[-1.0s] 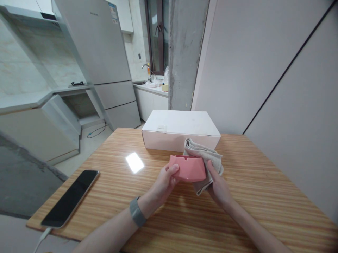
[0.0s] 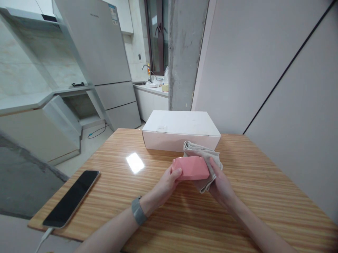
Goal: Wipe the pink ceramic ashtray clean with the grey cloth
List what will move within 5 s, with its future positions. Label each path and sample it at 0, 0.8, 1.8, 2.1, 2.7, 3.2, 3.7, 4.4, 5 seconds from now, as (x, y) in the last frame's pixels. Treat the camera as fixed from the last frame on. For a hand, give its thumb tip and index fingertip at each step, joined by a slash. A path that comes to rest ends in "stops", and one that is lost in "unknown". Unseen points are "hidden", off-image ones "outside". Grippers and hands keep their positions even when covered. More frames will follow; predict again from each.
pink ceramic ashtray: (191, 168) (187, 168) (183, 165) (189, 164) (190, 170) (190, 171) (190, 175) (196, 172) (187, 174)
left hand: (181, 168)/(188, 162) (179, 165)/(178, 156) (183, 168)/(173, 152) (177, 163)/(176, 153) (182, 173)/(180, 155) (183, 169)/(184, 157) (184, 176)/(189, 162) (184, 170)/(186, 158) (181, 171)/(182, 157)

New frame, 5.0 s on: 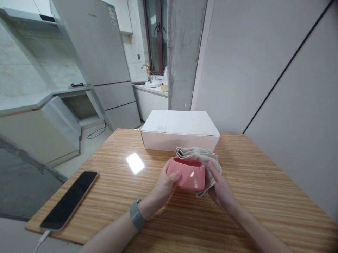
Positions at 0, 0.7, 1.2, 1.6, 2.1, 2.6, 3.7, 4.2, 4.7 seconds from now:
pink ceramic ashtray: (186, 174) (192, 171) (189, 177) (187, 172) (194, 179) (188, 174) (188, 173) (189, 170) (192, 172)
left hand: (180, 171)/(181, 158) (180, 165)/(184, 157) (181, 176)/(184, 164) (179, 165)/(181, 159) (184, 182)/(191, 165) (184, 176)/(183, 164) (180, 168)/(183, 164) (178, 165)/(184, 161) (180, 170)/(187, 161)

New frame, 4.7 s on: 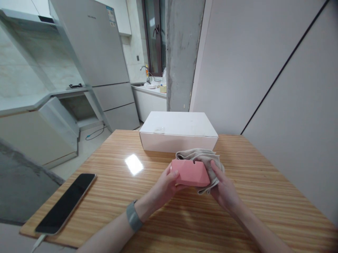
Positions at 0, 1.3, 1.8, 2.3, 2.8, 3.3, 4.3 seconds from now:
left hand: (178, 171)/(186, 163) (178, 172)/(187, 162) (185, 178)/(176, 159) (182, 172)/(183, 158) (188, 179)/(182, 162) (174, 163)/(180, 161) (168, 161)/(196, 182)

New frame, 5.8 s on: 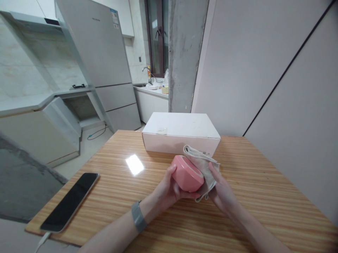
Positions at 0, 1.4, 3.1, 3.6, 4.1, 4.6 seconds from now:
left hand: (175, 165)/(189, 166) (186, 177)/(177, 157) (181, 171)/(184, 167) (186, 175)/(176, 163) (177, 165)/(177, 160) (181, 170)/(185, 166)
right hand: (206, 161)/(194, 163) (208, 162)/(196, 163) (211, 163)/(202, 164) (206, 164)/(196, 166) (206, 163)/(198, 165) (208, 163)/(199, 163)

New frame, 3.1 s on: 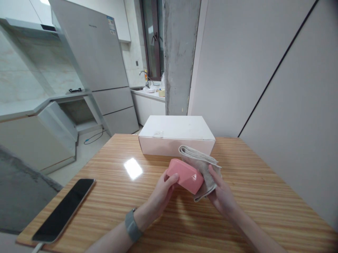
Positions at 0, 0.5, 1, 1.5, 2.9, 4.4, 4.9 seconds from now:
left hand: (177, 174)/(181, 169) (182, 178)/(173, 165) (173, 168)/(174, 162) (177, 173)/(181, 169) (182, 176)/(171, 158) (172, 165)/(175, 159) (172, 167)/(182, 166)

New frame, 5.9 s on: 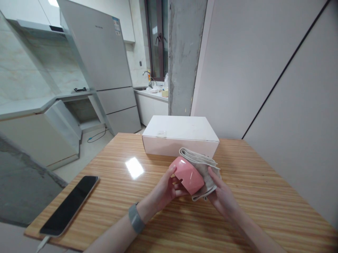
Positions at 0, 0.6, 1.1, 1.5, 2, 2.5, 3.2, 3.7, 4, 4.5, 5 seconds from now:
pink ceramic ashtray: (187, 176) (187, 175) (186, 176) (184, 175) (180, 174) (184, 183) (185, 180) (185, 179) stops
folded grey cloth: (204, 170) (204, 171) (204, 172) (204, 172) (208, 168) (198, 175) (198, 173) (200, 172) (201, 172) (200, 175) (201, 171)
left hand: (175, 166)/(184, 170) (191, 186)/(177, 158) (177, 169)/(174, 162) (182, 175)/(175, 163) (171, 169)/(172, 161) (177, 173)/(185, 167) (189, 188)/(176, 165) (187, 187)/(180, 162) (195, 197)/(180, 158) (185, 181)/(180, 165) (191, 191)/(177, 161)
right hand: (206, 166)/(198, 168) (206, 166)/(198, 168) (206, 166)/(198, 166) (207, 164)/(200, 163) (220, 160)/(210, 158) (197, 178)/(187, 170) (199, 173)/(190, 170) unknown

